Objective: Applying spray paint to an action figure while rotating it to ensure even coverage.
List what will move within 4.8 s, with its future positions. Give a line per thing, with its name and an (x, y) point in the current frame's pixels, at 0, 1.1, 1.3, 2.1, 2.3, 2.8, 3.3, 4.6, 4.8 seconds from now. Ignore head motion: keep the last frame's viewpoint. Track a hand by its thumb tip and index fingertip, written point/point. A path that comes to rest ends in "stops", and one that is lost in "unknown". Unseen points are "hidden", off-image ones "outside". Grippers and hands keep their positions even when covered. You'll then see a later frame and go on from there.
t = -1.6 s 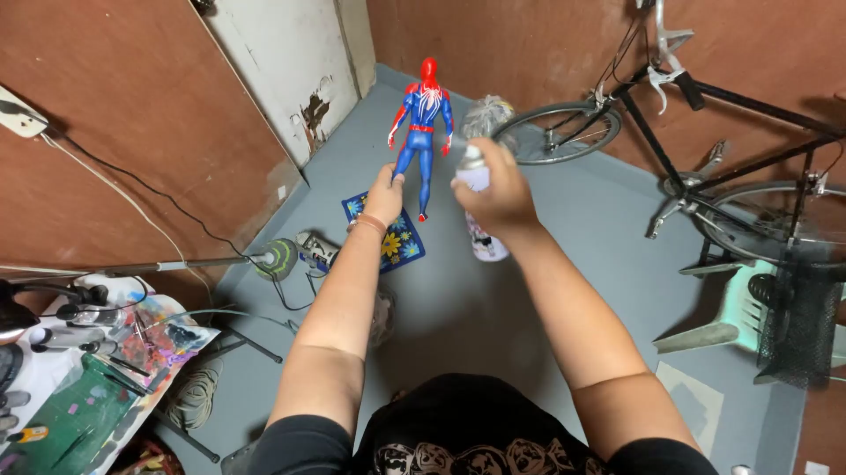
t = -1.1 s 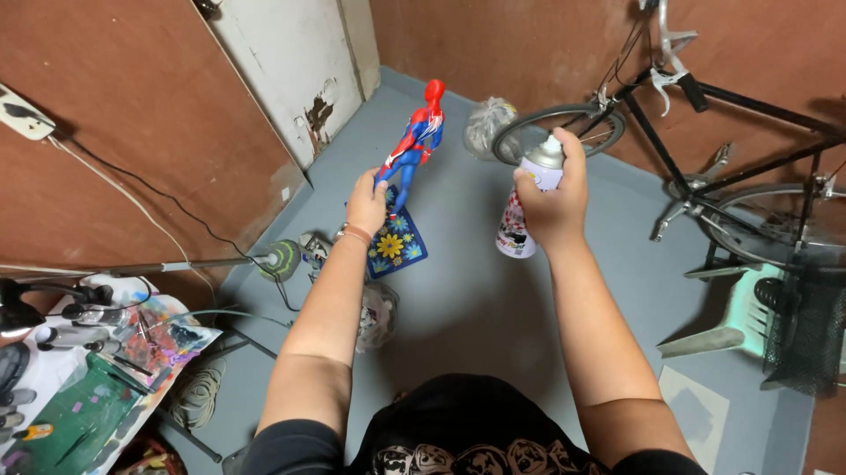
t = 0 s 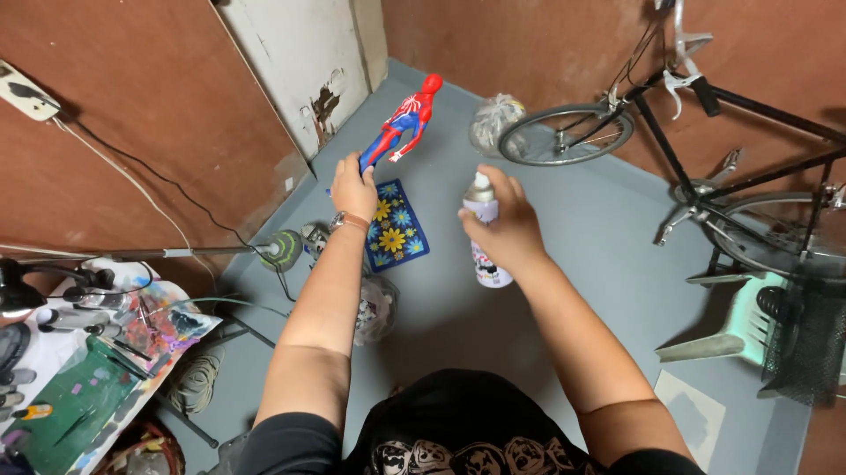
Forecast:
red and blue Spider-Man action figure: (395, 128) (407, 122) (412, 126) (422, 131) (422, 131) (412, 125) (397, 138) (453, 153) (461, 155)
lavender spray paint can: (486, 234) (460, 248) (496, 218) (486, 224) (470, 227) (493, 243) (555, 309) (563, 265) (581, 268)
left hand: (370, 165)/(361, 155) (372, 154)/(371, 149) (369, 149)/(371, 150) (374, 143)/(377, 150) (375, 143)/(379, 151) (364, 147)/(365, 154) (369, 175)/(362, 170) (403, 168)/(408, 168) (409, 165)/(415, 168)
right hand: (464, 216)/(482, 169) (437, 232)/(452, 191) (480, 198)/(506, 156) (463, 204)/(486, 160) (445, 209)/(460, 167) (470, 225)/(488, 181) (539, 293)/(567, 258) (539, 251)/(557, 206) (562, 252)/(586, 212)

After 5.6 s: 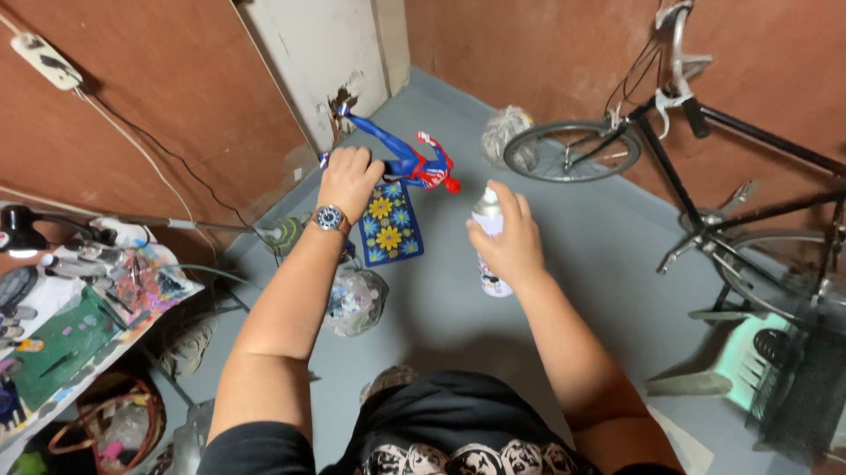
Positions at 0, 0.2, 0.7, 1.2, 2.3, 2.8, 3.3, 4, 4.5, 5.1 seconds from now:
red and blue Spider-Man action figure: (415, 168) (421, 172) (408, 159) (341, 101) (254, 76) (259, 112) (261, 230) (106, 420) outside outside
lavender spray paint can: (492, 245) (467, 231) (517, 303) (513, 292) (450, 239) (502, 291) (495, 298) (487, 306) (438, 293) (164, 317)
left hand: (376, 160)/(373, 169) (385, 161)/(381, 169) (363, 154)/(361, 163) (329, 149)/(319, 141) (269, 117)/(281, 113) (271, 153)/(282, 153) (282, 266)/(288, 260) (191, 405)/(202, 390) outside outside
right hand: (470, 227)/(491, 185) (439, 213)/(456, 167) (499, 283)/(522, 248) (497, 271)/(521, 241) (444, 215)/(475, 194) (485, 278)/(513, 254) (527, 291)/(539, 304) (477, 317)/(477, 289) (425, 282)/(438, 278) (155, 327)/(149, 286)

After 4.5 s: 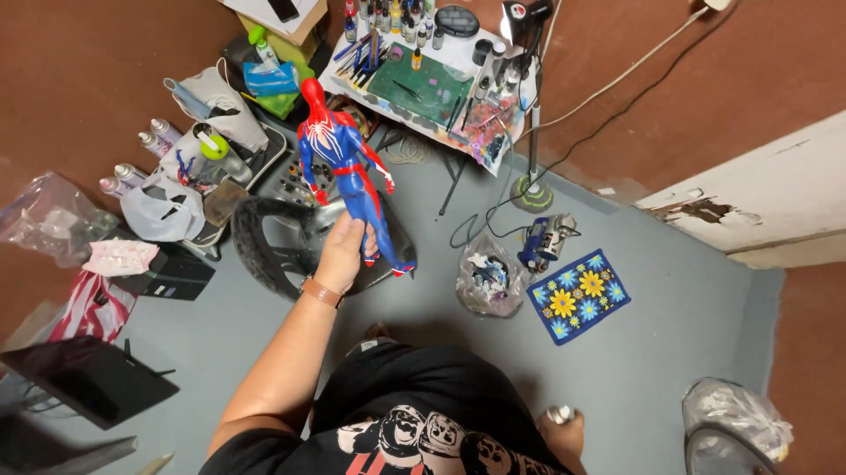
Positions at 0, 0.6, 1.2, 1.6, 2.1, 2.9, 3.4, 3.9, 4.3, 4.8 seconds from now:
red and blue Spider-Man action figure: (346, 169) (249, 178) (242, 143) (253, 115) (260, 125) (321, 121) (359, 104) (455, 145) (460, 213) (343, 350)
lavender spray paint can: (558, 420) (475, 174) (445, 81) stops
left hand: (359, 219)/(367, 228) (273, 216)/(290, 227) (298, 166)/(309, 171) (304, 144)/(321, 146) (298, 160)/(308, 155) (328, 194)/(324, 162) (368, 196)/(371, 158) (450, 224)/(460, 203) (466, 294)/(464, 265) (378, 404)/(365, 375)
right hand: (567, 405)/(571, 413) (467, 172)/(501, 149) (435, 88)/(456, 52) (441, 88)/(462, 50) (402, 142)/(394, 128) (358, 213)/(343, 186) (400, 222)/(385, 189) (493, 246)/(479, 236) (514, 300)/(492, 291) (430, 406)/(413, 404)

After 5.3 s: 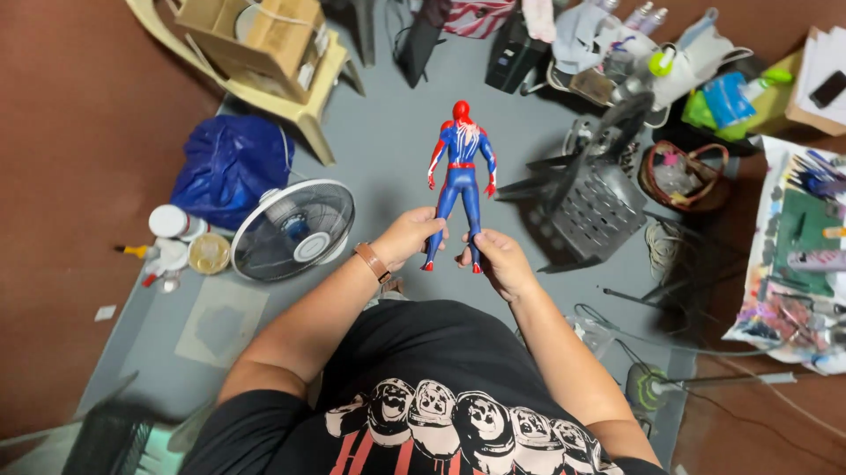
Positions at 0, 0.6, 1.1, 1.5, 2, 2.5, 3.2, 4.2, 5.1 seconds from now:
red and blue Spider-Man action figure: (460, 166) (405, 245) (372, 308) (329, 322) (309, 314) (335, 312) (344, 311) (331, 310) (336, 312)
left hand: (444, 221)/(448, 216) (416, 280)/(416, 281) (392, 338)/(388, 335) (331, 361)/(329, 355) (302, 351)/(304, 345) (339, 347)/(343, 344) (336, 347)/(329, 344) (321, 339)/(315, 335) (324, 340)/(318, 336)
right hand: (476, 235)/(464, 237) (433, 280)/(431, 290) (410, 344)/(413, 351) (505, 332)/(514, 326) (442, 431)/(455, 413) (475, 432)/(486, 423) (494, 434)/(501, 425) stops

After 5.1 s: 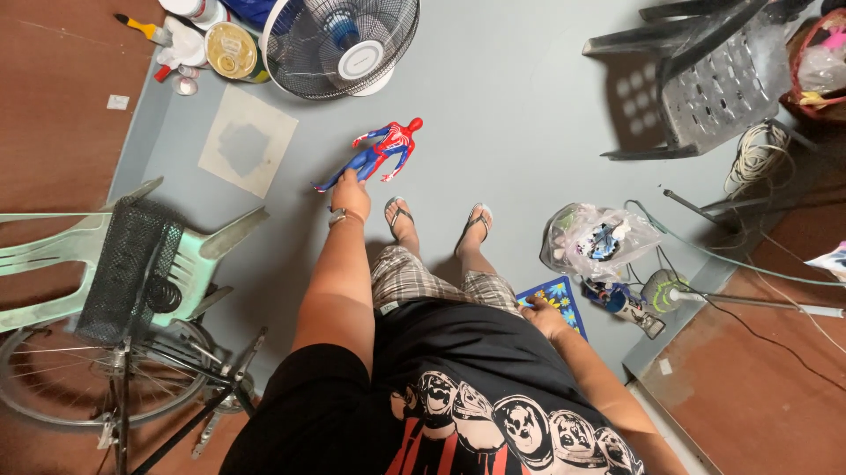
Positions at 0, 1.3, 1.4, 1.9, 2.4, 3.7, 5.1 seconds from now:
red and blue Spider-Man action figure: (379, 150) (363, 149) (365, 147) (412, 137) (471, 119) (431, 168) (468, 164)
left hand: (362, 180)/(356, 173) (351, 181)/(343, 177) (351, 180)/(345, 175) (397, 177)/(391, 166) (461, 175)/(464, 168) (431, 223)/(431, 213) (280, 382)/(314, 325)
right hand: (520, 307)/(525, 298) (518, 310)/(524, 323) (518, 310)/(523, 322) (516, 306)/(521, 312) (499, 221)/(499, 214) (446, 226)/(447, 233) (481, 209)/(461, 214)

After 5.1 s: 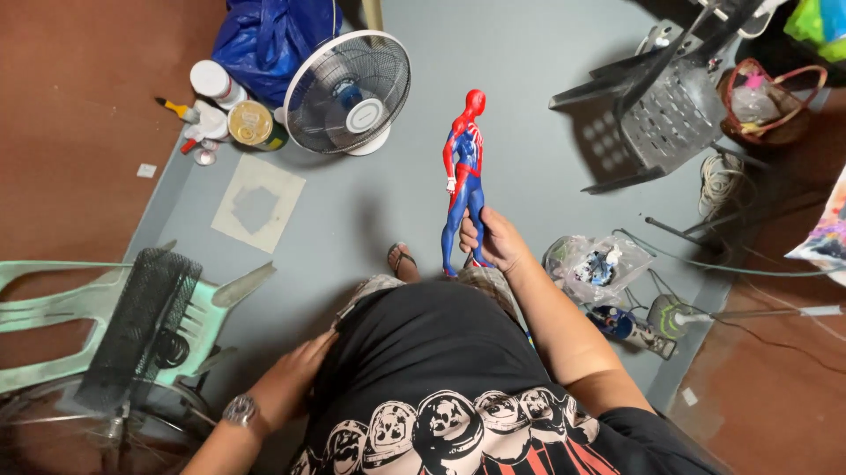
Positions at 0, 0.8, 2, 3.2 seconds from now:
red and blue Spider-Man action figure: (467, 172) (437, 165) (440, 171) (441, 160)
left hand: (303, 398)/(337, 334) (333, 410)/(347, 339) (328, 399)/(345, 336) (333, 398)/(346, 331)
right hand: (483, 208)/(465, 216) (460, 204)/(444, 212) (450, 209)/(463, 208) (458, 198)/(451, 193)

